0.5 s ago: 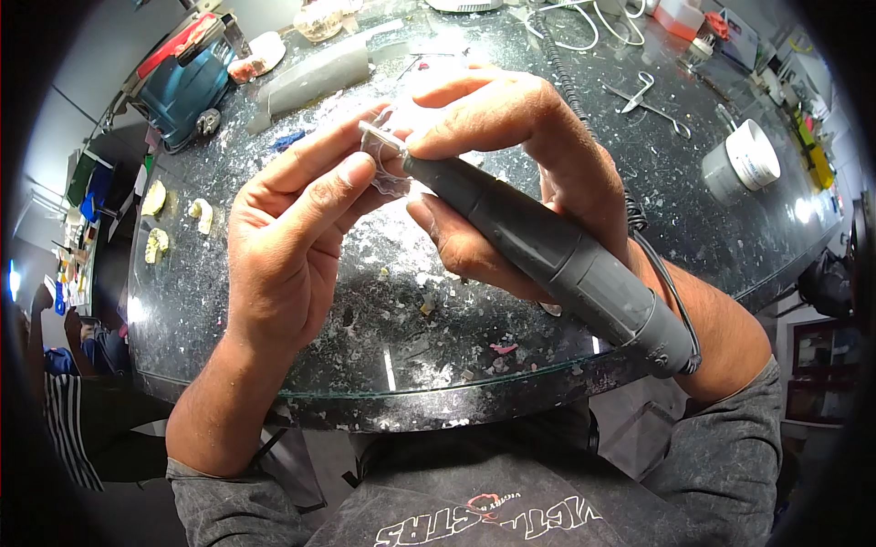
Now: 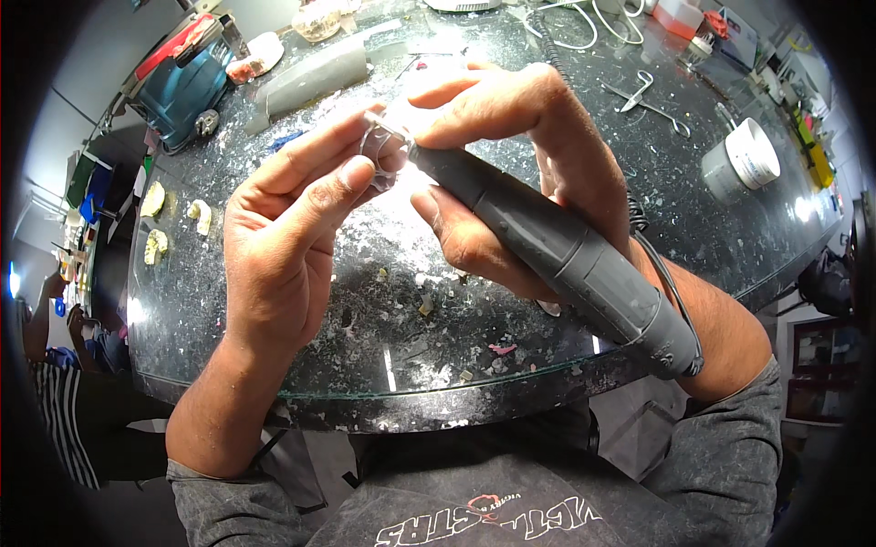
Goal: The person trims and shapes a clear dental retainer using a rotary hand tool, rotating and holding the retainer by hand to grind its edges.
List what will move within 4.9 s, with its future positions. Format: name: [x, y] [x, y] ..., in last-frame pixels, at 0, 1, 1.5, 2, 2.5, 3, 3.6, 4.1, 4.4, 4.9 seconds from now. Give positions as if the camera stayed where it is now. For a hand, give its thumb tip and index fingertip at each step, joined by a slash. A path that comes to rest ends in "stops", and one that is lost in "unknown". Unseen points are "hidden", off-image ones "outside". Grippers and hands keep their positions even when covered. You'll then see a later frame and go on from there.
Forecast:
clear dental retainer: [382, 153] [371, 147] [379, 155] [380, 155] [383, 154] [391, 162] [390, 163] [388, 164] [382, 164] [387, 189]
dark gray rotary tool: [552, 243] [559, 249] [555, 248] [555, 250] [563, 254] [564, 247] [564, 245] [562, 243] [562, 248] [569, 231]
right hand: [426, 194]/[450, 142] [434, 191]/[457, 149] [432, 193]/[453, 151] [447, 197]/[453, 148] [434, 190]/[457, 151] [428, 175]/[455, 128] [417, 194]/[455, 128] [421, 187]/[452, 130] [434, 193]/[455, 117] [438, 166]/[437, 114]

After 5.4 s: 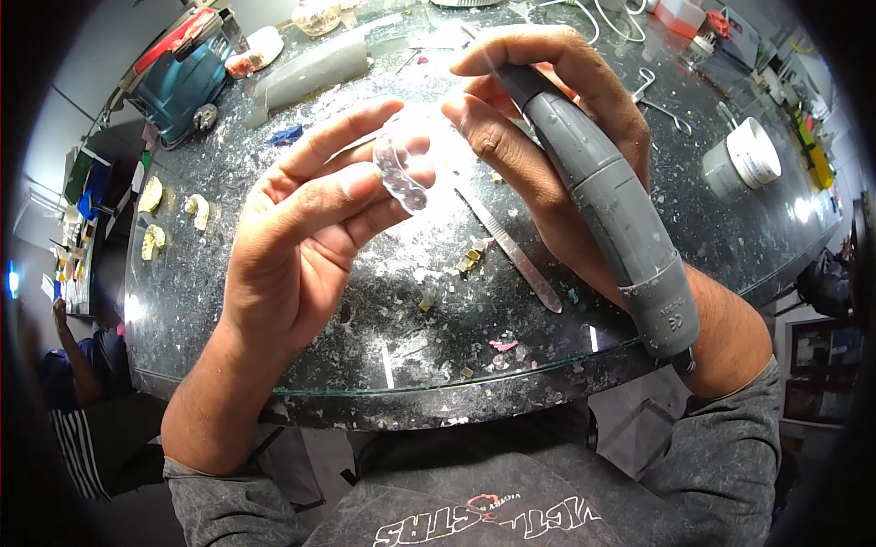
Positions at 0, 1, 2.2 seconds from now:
clear dental retainer: [396, 168] [384, 147] [376, 148]
dark gray rotary tool: [606, 198] [572, 244] [568, 251]
left hand: [350, 163]/[382, 108] [339, 155]/[375, 103] [348, 161]/[363, 89]
right hand: [469, 117]/[478, 57] [420, 197]/[455, 135] [423, 187]/[458, 137]

